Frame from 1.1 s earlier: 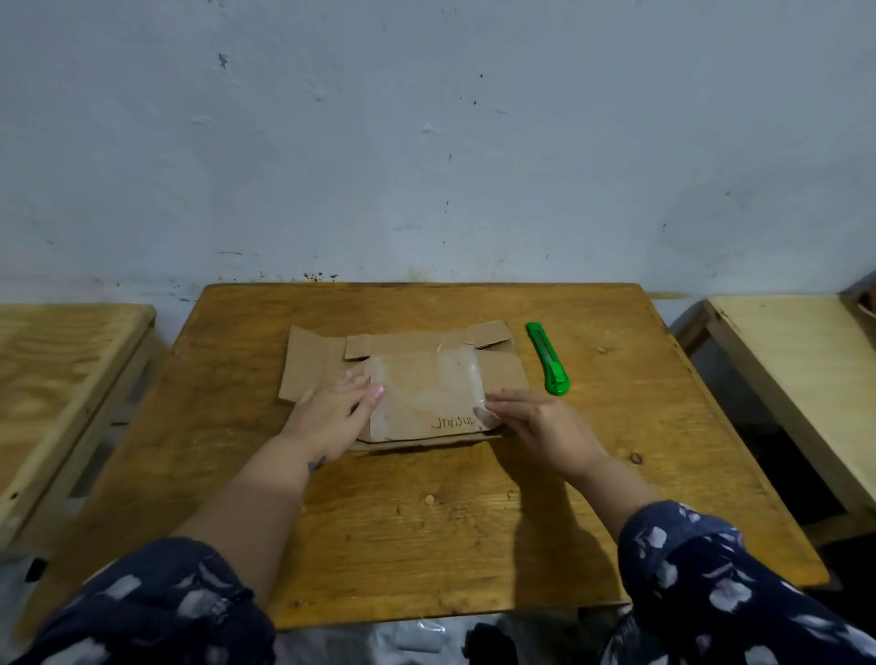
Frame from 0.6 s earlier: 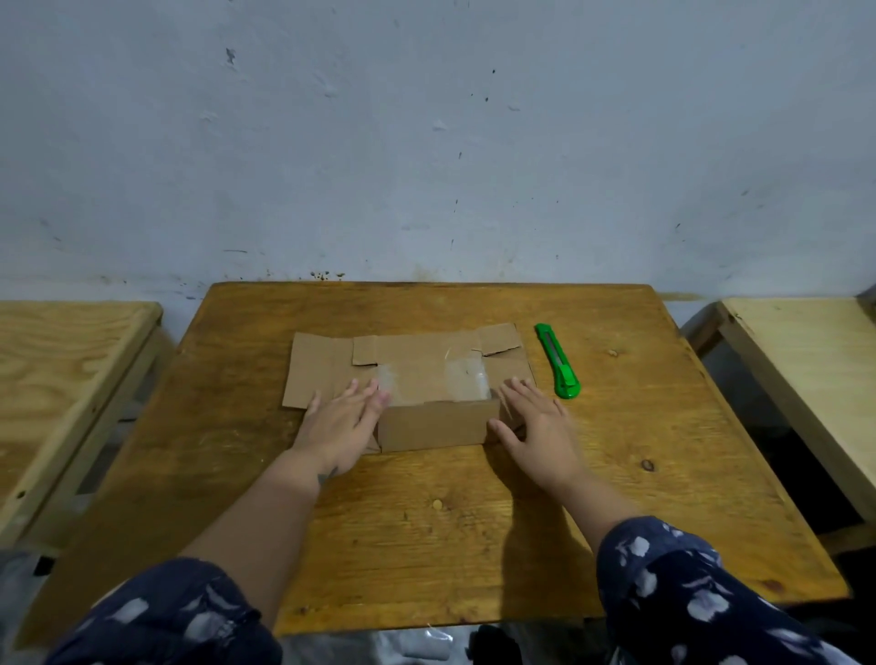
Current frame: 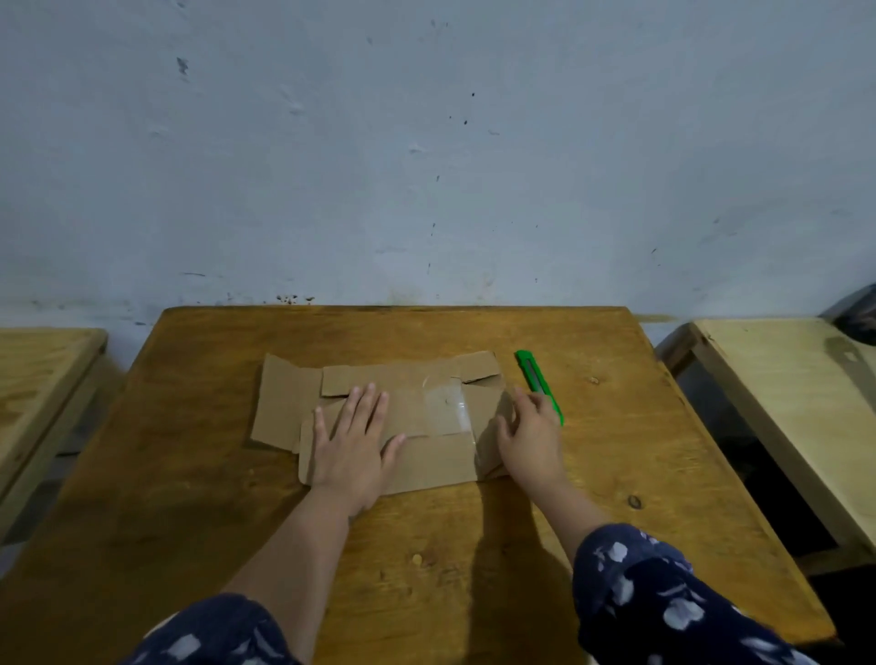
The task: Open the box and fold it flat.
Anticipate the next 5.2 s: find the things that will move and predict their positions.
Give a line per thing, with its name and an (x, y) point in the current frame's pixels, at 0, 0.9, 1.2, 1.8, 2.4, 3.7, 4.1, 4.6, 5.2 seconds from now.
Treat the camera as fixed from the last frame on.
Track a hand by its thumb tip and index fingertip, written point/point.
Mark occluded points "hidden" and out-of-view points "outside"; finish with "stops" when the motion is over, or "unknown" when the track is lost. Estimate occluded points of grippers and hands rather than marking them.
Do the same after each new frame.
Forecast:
brown cardboard box: (397, 421) (371, 423) (370, 424) (372, 424) (372, 427) (388, 427) (398, 424) (420, 419) (420, 417)
left hand: (402, 428)/(383, 386) (400, 428)/(385, 389) (396, 429)/(385, 389) (397, 430)/(385, 389) (283, 429)/(251, 392) (286, 419)/(287, 414) (333, 405)/(321, 387) (406, 433)/(372, 384) (427, 439)/(405, 398)
right hand: (502, 414)/(520, 381) (423, 408)/(437, 376) (408, 418)/(426, 389) (443, 396)/(443, 358) (456, 399)/(457, 354) (426, 439)/(472, 353) (428, 436)/(466, 353) (458, 390)/(480, 350) (433, 405)/(441, 369)

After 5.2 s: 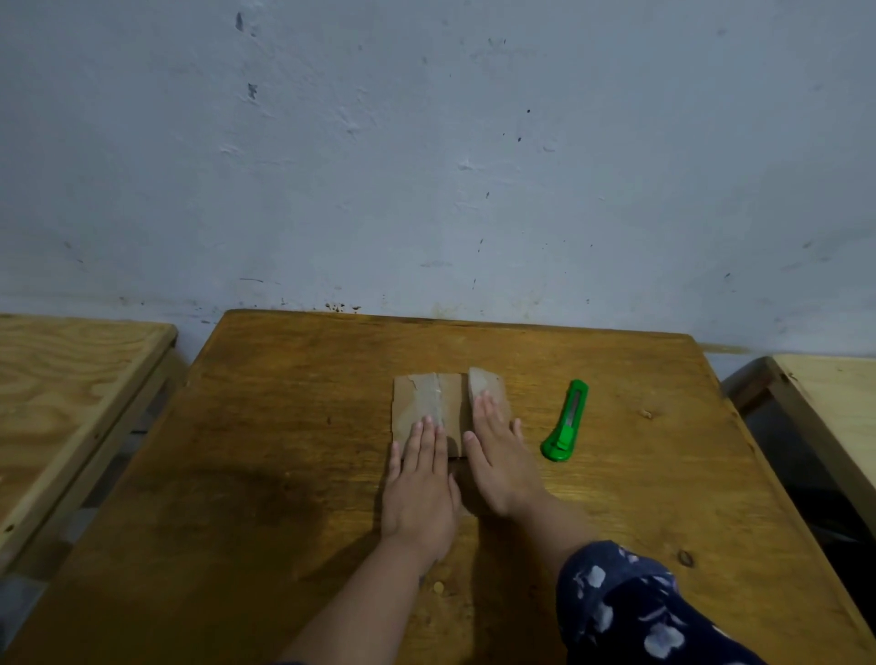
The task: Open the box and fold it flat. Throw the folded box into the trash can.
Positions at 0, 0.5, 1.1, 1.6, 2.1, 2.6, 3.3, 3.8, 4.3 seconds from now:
brown cardboard box: (453, 439) (451, 440) (449, 441) (453, 437) (449, 437) (462, 453) outside outside outside
left hand: (458, 463)/(440, 417) (453, 467)/(440, 417) (457, 457)/(440, 414) (455, 424)/(444, 387) (439, 415)/(426, 381) (419, 433)/(413, 413) outside outside outside
right hand: (467, 428)/(479, 390) (464, 444)/(467, 399) (475, 419)/(480, 386) (471, 427)/(476, 388) (475, 414)/(478, 386) (460, 434)/(486, 392) outside outside outside

